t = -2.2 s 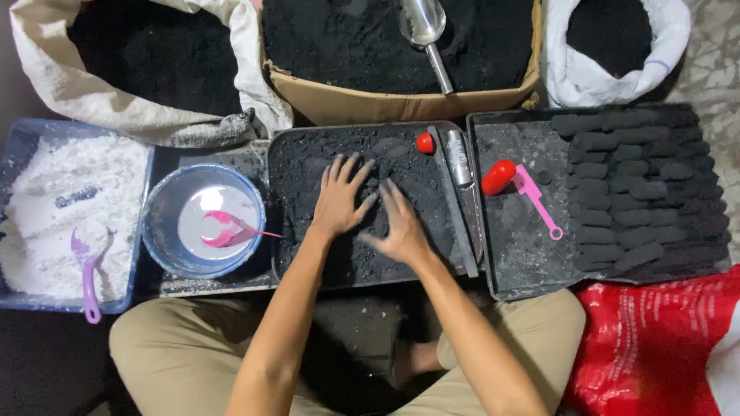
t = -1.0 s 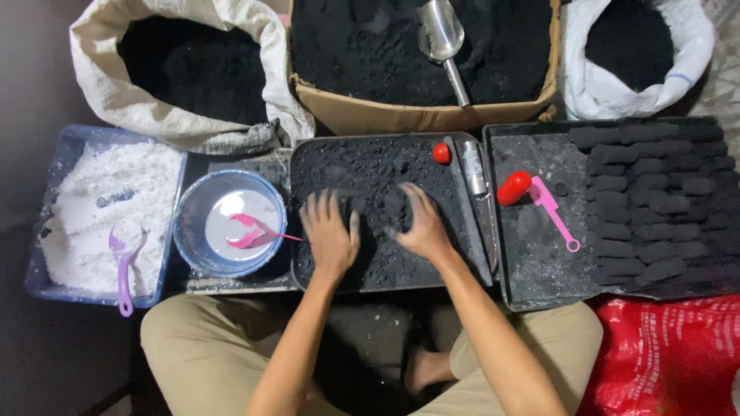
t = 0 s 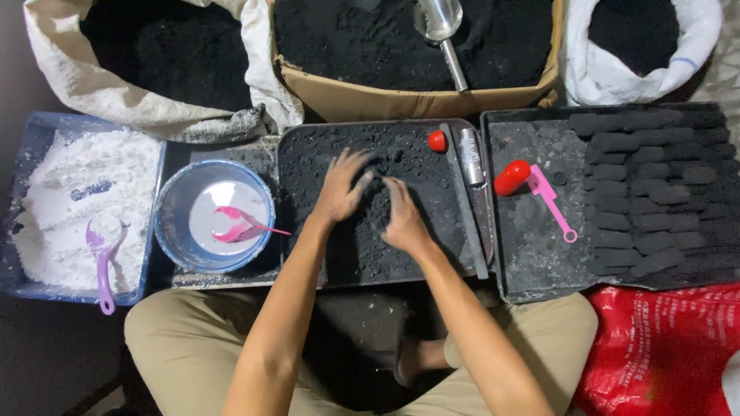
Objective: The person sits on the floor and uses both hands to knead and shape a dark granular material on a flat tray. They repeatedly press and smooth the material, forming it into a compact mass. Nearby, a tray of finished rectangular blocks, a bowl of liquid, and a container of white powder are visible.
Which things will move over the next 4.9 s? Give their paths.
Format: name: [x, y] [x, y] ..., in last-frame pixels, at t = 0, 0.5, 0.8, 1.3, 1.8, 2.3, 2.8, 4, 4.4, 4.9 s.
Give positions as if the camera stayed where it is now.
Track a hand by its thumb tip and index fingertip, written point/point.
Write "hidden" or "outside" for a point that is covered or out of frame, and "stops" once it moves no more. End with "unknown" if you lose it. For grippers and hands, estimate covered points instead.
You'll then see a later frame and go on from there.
left hand: [374, 172]/[373, 156] [374, 190]/[373, 185] [370, 184]/[368, 194] [372, 209]/[363, 176] [369, 174]/[364, 188] [365, 197]/[364, 170] [360, 205]/[353, 186] [361, 200]/[351, 190] [362, 200]/[343, 182] [360, 197]/[344, 179]
right hand: [382, 234]/[382, 181] [362, 210]/[371, 175] [365, 206]/[369, 180] [374, 228]/[380, 184] [378, 205]/[378, 186] [380, 192]/[384, 181] [391, 200]/[391, 183] [395, 176]/[397, 161] [343, 157]/[346, 144] [362, 163]/[363, 143]

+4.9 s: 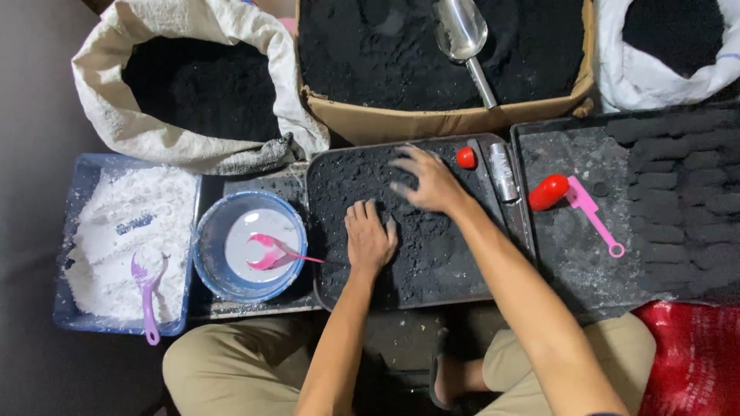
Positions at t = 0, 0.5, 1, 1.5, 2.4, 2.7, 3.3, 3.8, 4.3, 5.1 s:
left hand: [391, 222]/[374, 204] [387, 218]/[374, 201] [388, 216]/[369, 197] [386, 214]/[389, 189] [387, 217]/[386, 201] [391, 219]/[385, 201] [401, 220]/[389, 221] [423, 261]/[381, 214] [401, 249]/[394, 202] [410, 253]/[372, 199]
right hand: [392, 188]/[392, 168] [421, 178]/[425, 153] [374, 165]/[368, 160] [393, 236]/[397, 200] [394, 217]/[397, 195] [394, 208]/[395, 196] [409, 215]/[410, 194] [419, 204]/[413, 204] [408, 210]/[406, 209] [409, 210]/[407, 196]

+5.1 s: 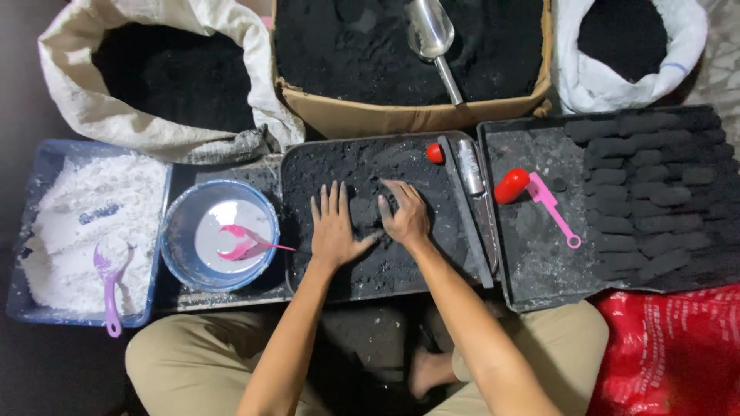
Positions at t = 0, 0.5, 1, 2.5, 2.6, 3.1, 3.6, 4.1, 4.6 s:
dark charcoal mixture: [367, 215] [375, 213] [367, 221] [385, 215] [386, 216] [384, 215] [367, 203] [371, 205] [374, 212]
left hand: [381, 238]/[345, 186] [376, 199]/[371, 197] [345, 234]/[324, 214] [391, 200]/[382, 194] [387, 195]/[382, 196] [375, 205]/[372, 189] [372, 191]/[369, 175] [365, 192]/[367, 192] [368, 202]/[368, 183]
right hand: [381, 196]/[379, 183] [380, 199]/[377, 189] [380, 196]/[378, 187] [402, 219]/[382, 188] [399, 215]/[383, 190] [392, 228]/[391, 192] [371, 192]/[369, 181] [380, 187]/[376, 184] [381, 203]/[382, 190]

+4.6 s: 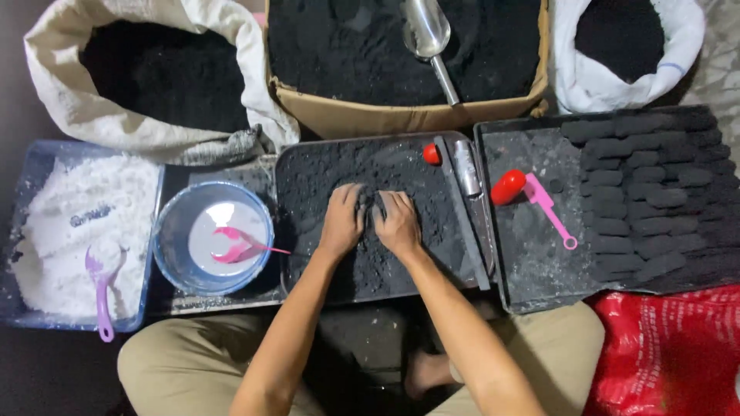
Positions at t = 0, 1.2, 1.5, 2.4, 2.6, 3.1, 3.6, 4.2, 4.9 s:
dark charcoal mixture: [369, 215] [370, 219] [382, 223] [366, 215] [372, 210] [374, 214] [361, 215] [355, 221] [354, 209]
left hand: [363, 205]/[363, 185] [363, 220]/[346, 195] [371, 221]/[365, 200] [365, 201]/[344, 173] [383, 200]/[375, 176] [377, 191]/[369, 205] [346, 215]/[339, 194] [348, 218]/[349, 194] [347, 209]/[347, 184]
right hand: [376, 205]/[377, 193] [385, 205]/[387, 192] [399, 233]/[424, 202] [373, 235]/[369, 209] [366, 236]/[383, 183] [372, 235]/[380, 195] [366, 234]/[374, 185] [367, 206]/[368, 204] [356, 208]/[355, 183]

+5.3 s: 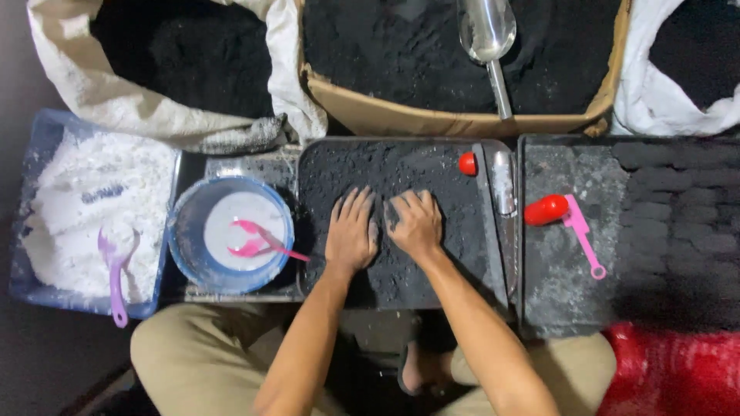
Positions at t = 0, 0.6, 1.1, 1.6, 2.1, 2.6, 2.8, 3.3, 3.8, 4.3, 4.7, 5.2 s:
dark charcoal mixture: [382, 222] [380, 228] [382, 228] [375, 222] [391, 229] [373, 223] [376, 222] [386, 233] [380, 227] [388, 233] [401, 227] [399, 245]
left hand: [372, 222]/[373, 195] [369, 220]/[374, 197] [372, 221]/[372, 201] [367, 215]/[371, 200] [368, 218]/[369, 203] [370, 218]/[369, 203] [371, 219]/[369, 205] [369, 219]/[369, 201] [372, 215]/[371, 203] [384, 228]/[363, 184] [405, 224]/[402, 197] [401, 272]/[386, 225]
right hand: [391, 220]/[393, 204] [393, 241]/[382, 205] [387, 231]/[388, 206] [375, 213]/[376, 195] [434, 203]/[437, 179] [373, 216]/[375, 204] [387, 208]/[388, 202] [391, 289]/[417, 226] [402, 223]/[379, 206] [398, 263]/[416, 202] [413, 247]/[415, 209] [412, 239]/[411, 218]

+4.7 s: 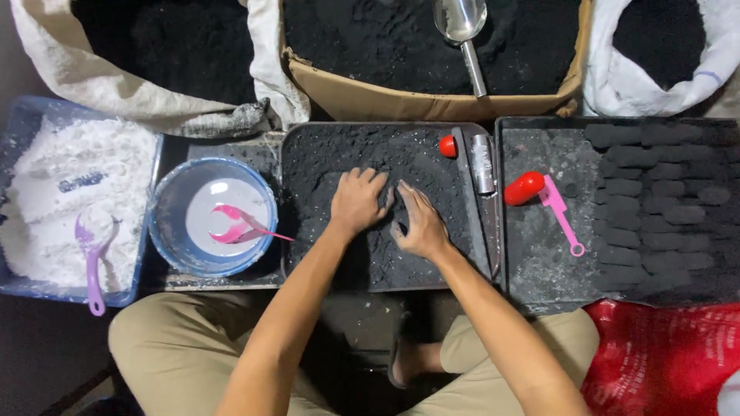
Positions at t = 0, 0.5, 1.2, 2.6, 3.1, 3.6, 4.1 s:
dark charcoal mixture: [384, 208] [381, 221] [380, 220] [367, 211] [366, 212] [372, 211] [364, 208]
left hand: [388, 207]/[384, 180] [384, 247]/[367, 200] [375, 211]/[386, 203] [356, 217]/[358, 190] [366, 216]/[356, 188] [363, 213]/[360, 185] [355, 211]/[356, 187]
right hand: [396, 226]/[396, 187] [394, 215]/[392, 195] [382, 223]/[388, 199] [380, 198]/[373, 189] [370, 198]/[375, 190] [410, 174]/[416, 152] [368, 194]/[369, 188]

